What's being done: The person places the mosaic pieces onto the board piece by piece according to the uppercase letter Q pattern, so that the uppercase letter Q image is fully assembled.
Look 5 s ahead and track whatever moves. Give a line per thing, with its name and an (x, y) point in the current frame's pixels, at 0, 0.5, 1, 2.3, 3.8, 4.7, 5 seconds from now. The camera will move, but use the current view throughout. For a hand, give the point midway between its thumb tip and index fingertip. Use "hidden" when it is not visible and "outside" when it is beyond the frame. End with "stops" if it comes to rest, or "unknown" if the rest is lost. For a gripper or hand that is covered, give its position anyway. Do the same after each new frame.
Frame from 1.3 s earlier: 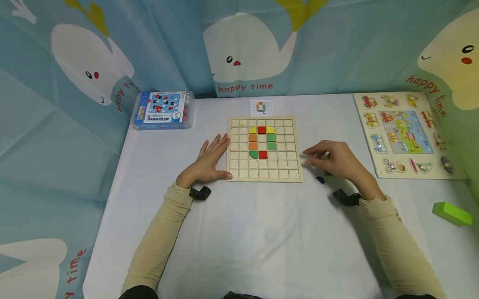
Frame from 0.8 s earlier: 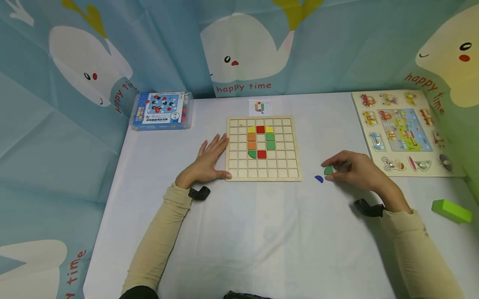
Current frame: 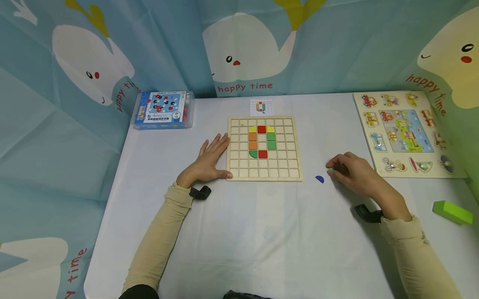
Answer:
green quarter-circle mosaic piece: (330, 170) hidden hidden (337, 161) (309, 157) (278, 153) (273, 153)
right hand: (338, 171) (338, 167) (337, 161) (344, 162) (320, 158) (288, 153) (284, 153)

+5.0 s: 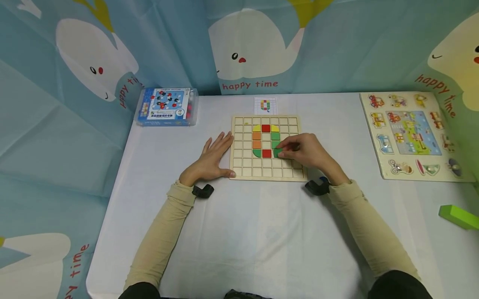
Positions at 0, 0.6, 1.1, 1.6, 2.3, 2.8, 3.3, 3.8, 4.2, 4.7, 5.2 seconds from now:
blue semicircle mosaic piece: (324, 179) (324, 179) (324, 179) (324, 179) (323, 178) (323, 178) (320, 173) (323, 169) (311, 167) (295, 162) (281, 161)
right hand: (289, 153) (289, 154) (291, 153) (323, 167) (334, 182) (334, 179) (330, 176) (330, 172) (320, 170) (304, 165) (291, 165)

